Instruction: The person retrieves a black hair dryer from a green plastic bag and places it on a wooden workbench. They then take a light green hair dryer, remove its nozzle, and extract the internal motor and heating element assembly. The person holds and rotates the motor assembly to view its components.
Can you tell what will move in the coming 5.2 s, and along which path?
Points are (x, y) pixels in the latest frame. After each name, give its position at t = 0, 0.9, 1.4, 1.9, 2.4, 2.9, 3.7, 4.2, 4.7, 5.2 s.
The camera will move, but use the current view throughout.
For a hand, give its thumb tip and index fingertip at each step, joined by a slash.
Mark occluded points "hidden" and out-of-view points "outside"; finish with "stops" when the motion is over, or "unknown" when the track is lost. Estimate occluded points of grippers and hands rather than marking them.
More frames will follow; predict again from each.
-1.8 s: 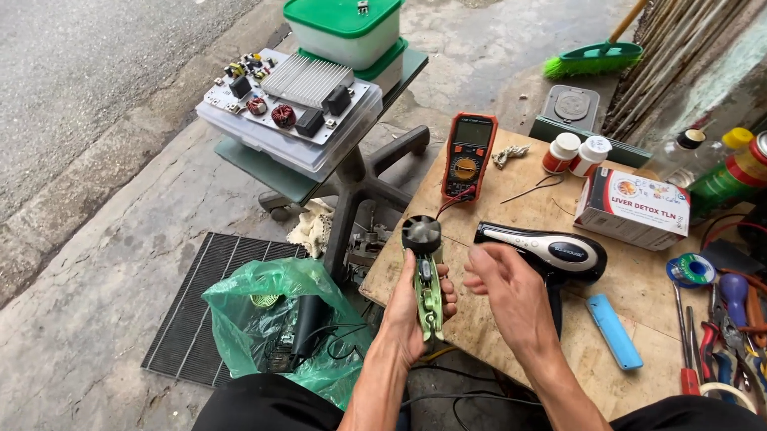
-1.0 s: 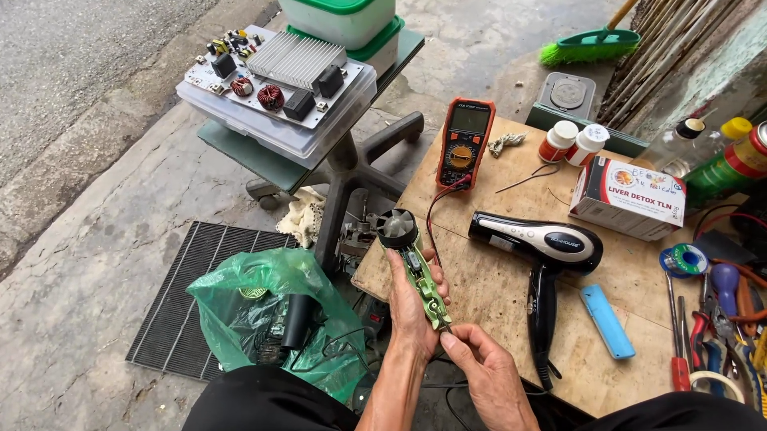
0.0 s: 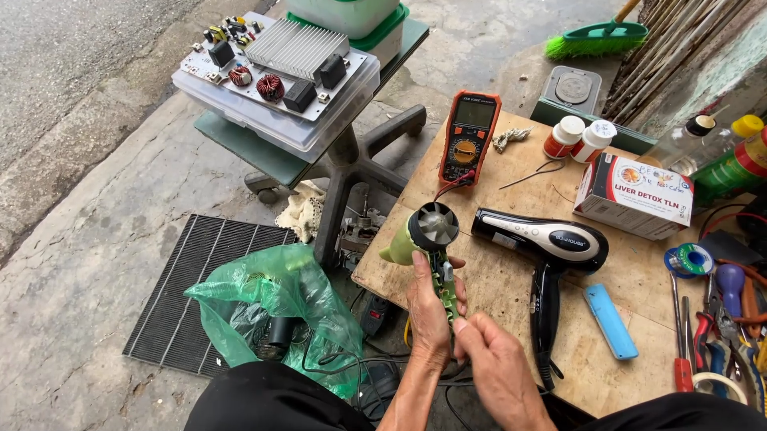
light green hair dryer housing: (417, 257) (412, 240) (448, 274) (437, 256) (440, 251) (450, 256) (434, 268) (430, 266) (427, 266) (423, 265)
motor and heating element assembly: (433, 227) (445, 224) (466, 243) (474, 243) (489, 250) (497, 258) (467, 253) (466, 253) (461, 252) (456, 250)
left hand: (415, 258)/(466, 270) (425, 254)/(470, 257) (434, 257)/(482, 271) (449, 264)/(481, 285) (468, 273)/(474, 310) (473, 276)/(468, 316) (443, 270)/(469, 303) (442, 272)/(464, 304) (436, 273)/(464, 296) (434, 271)/(457, 298)
right hand: (461, 323)/(461, 355) (461, 320)/(455, 332) (478, 323)/(476, 347) (519, 310)/(505, 305) (479, 294)/(479, 297) (484, 297)/(484, 308) (492, 297)/(491, 294) (499, 299)/(496, 288) (505, 301)/(498, 290) (511, 306)/(505, 294)

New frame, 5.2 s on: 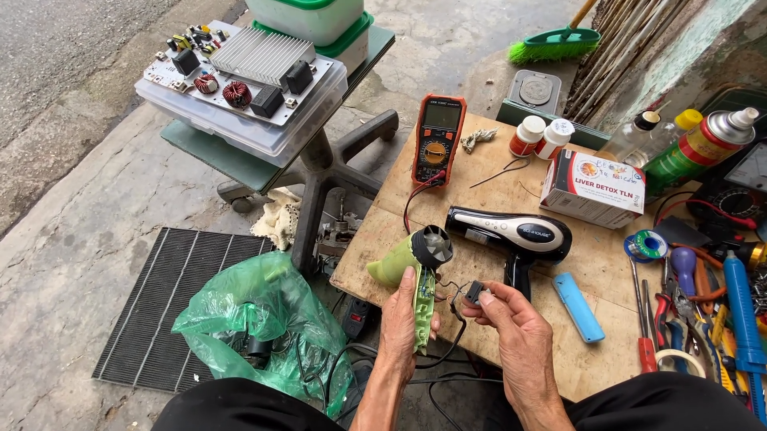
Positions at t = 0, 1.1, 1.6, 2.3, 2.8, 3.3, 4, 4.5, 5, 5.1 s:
light green hair dryer housing: (399, 263) (410, 269) (408, 271) (408, 273) (406, 273) (404, 273) (428, 269) (411, 277) (374, 277) (364, 282)
motor and heating element assembly: (430, 247) (448, 256) (446, 257) (447, 258) (445, 258) (444, 259) (474, 277) (442, 294) (438, 293) (453, 295)
left hand: (409, 268)/(433, 293) (448, 281)/(449, 301) (445, 279)/(446, 300) (452, 283)/(450, 301) (452, 285)/(452, 296) (453, 288)/(451, 297) (442, 299)/(446, 322) (400, 254)/(410, 263) (356, 256)/(361, 267) (343, 258)/(355, 267)
right hand: (483, 297)/(478, 286) (469, 295)/(461, 289) (468, 304)/(457, 288) (475, 298)/(466, 297) (475, 298)/(466, 297) (476, 298)/(469, 300) (469, 283)/(478, 255) (431, 315)/(446, 273) (452, 317)/(462, 285) (475, 309)/(475, 285)

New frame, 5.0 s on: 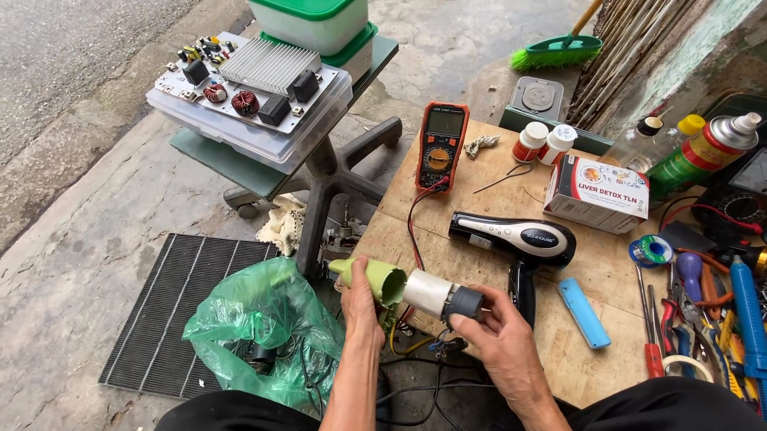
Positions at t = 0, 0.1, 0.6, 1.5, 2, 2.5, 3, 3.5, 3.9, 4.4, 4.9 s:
light green hair dryer housing: (379, 281) (369, 286) (369, 301) (344, 312) (342, 312) (290, 318) (293, 324) stops
motor and heating element assembly: (442, 297) (458, 299) (475, 300) (455, 295) (451, 297) (455, 299) (459, 308) (445, 307) stops
left hand: (361, 260)/(366, 272) (348, 262)/(359, 272) (337, 275)/(364, 278) (310, 291)/(336, 292) (316, 283)/(334, 290) (281, 294)/(246, 309) (456, 321)/(411, 269) (425, 302)/(410, 281) (419, 298)/(425, 291) (432, 295)/(433, 281) (439, 300)/(426, 281)
right hand: (456, 321)/(466, 289) (479, 313)/(479, 289) (511, 297)/(493, 293) (485, 287)/(458, 293) (480, 286)/(453, 290) (487, 285)/(456, 296) (488, 294)/(463, 300) (475, 309)/(468, 299) (462, 323)/(475, 296) (453, 337)/(473, 297) (446, 340)/(471, 300)

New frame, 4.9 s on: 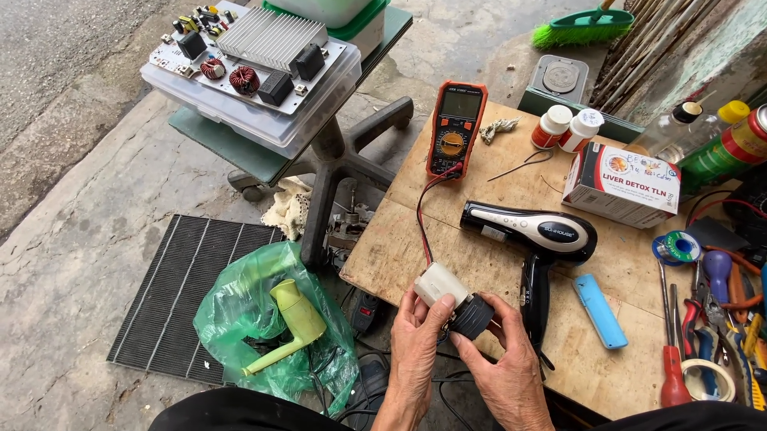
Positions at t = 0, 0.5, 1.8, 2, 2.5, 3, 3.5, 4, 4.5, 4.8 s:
motor and heating element assembly: (453, 300) (456, 302) (442, 310) (449, 312) (455, 318) (451, 319) (440, 316) stops
left hand: (449, 298)/(435, 276) (422, 301)/(405, 273) (459, 318)/(437, 290) (470, 332)/(442, 282) (475, 338)/(453, 288) (473, 341)/(441, 278) (440, 321)/(410, 269) (437, 327)/(411, 276) (434, 325)/(403, 277) (433, 326)/(403, 277)

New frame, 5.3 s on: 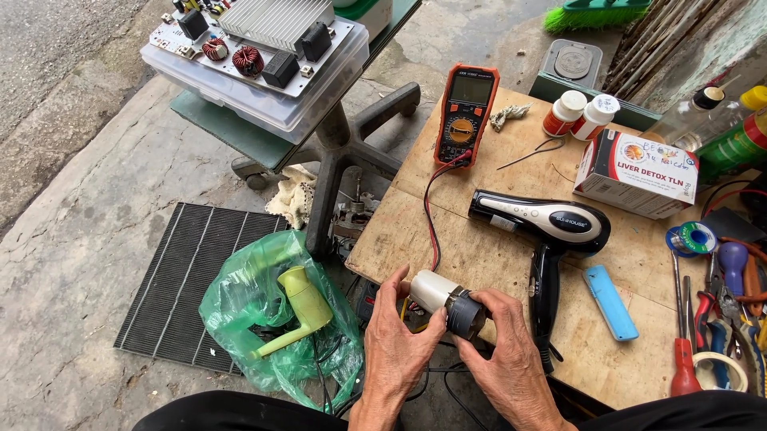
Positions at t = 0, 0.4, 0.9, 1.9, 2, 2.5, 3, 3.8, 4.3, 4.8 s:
motor and heating element assembly: (447, 303) (455, 297) (460, 294) (460, 295) (465, 296) (472, 302) (477, 304) (476, 305) (480, 307) (486, 315)
left hand: (440, 315)/(406, 266) (444, 311)/(410, 269) (450, 316)/(422, 277) (450, 313)/(417, 273) (436, 301)/(410, 269) (469, 334)/(429, 262) (455, 326)/(439, 274) (455, 321)/(438, 276) (463, 327)/(448, 298) (495, 362)/(447, 294)
right hand: (457, 338)/(475, 294) (462, 328)/(485, 290) (468, 324)/(490, 291) (475, 319)/(492, 293) (489, 309)/(496, 293) (508, 299)/(488, 301) (509, 299)/(473, 313) (507, 301)/(472, 315) (507, 302)/(472, 314) (512, 302)/(486, 306)

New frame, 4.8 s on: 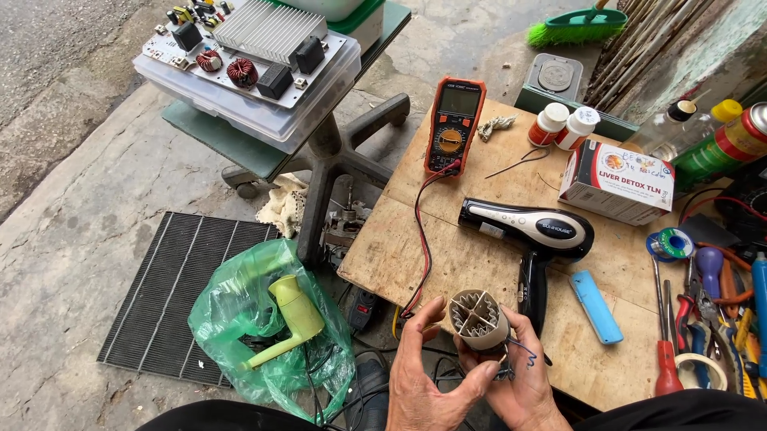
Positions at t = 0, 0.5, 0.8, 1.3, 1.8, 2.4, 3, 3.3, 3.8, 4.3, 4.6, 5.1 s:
motor and heating element assembly: (478, 321) (479, 335) (488, 342) (483, 350) (478, 349) (471, 344) (459, 337) (444, 307) (437, 306) (427, 306) stops
left hand: (488, 367)/(440, 301) (496, 356)/(461, 309) (496, 367)/(470, 315) (456, 358)/(459, 340) (446, 354)/(447, 340) (433, 347)/(437, 341) (417, 340)/(420, 331) (383, 314)/(383, 296) (393, 321)/(392, 311) (401, 324)/(384, 297) (399, 320)/(388, 304) (398, 322)/(387, 305)
right hand: (503, 308)/(478, 312) (495, 313)/(478, 315) (494, 315)/(474, 322) (502, 313)/(463, 314) (504, 312)/(463, 313) (501, 311)/(460, 314) (491, 306)/(458, 310) (493, 293)/(461, 284) (476, 326)/(474, 286) (459, 340)/(464, 296) stops

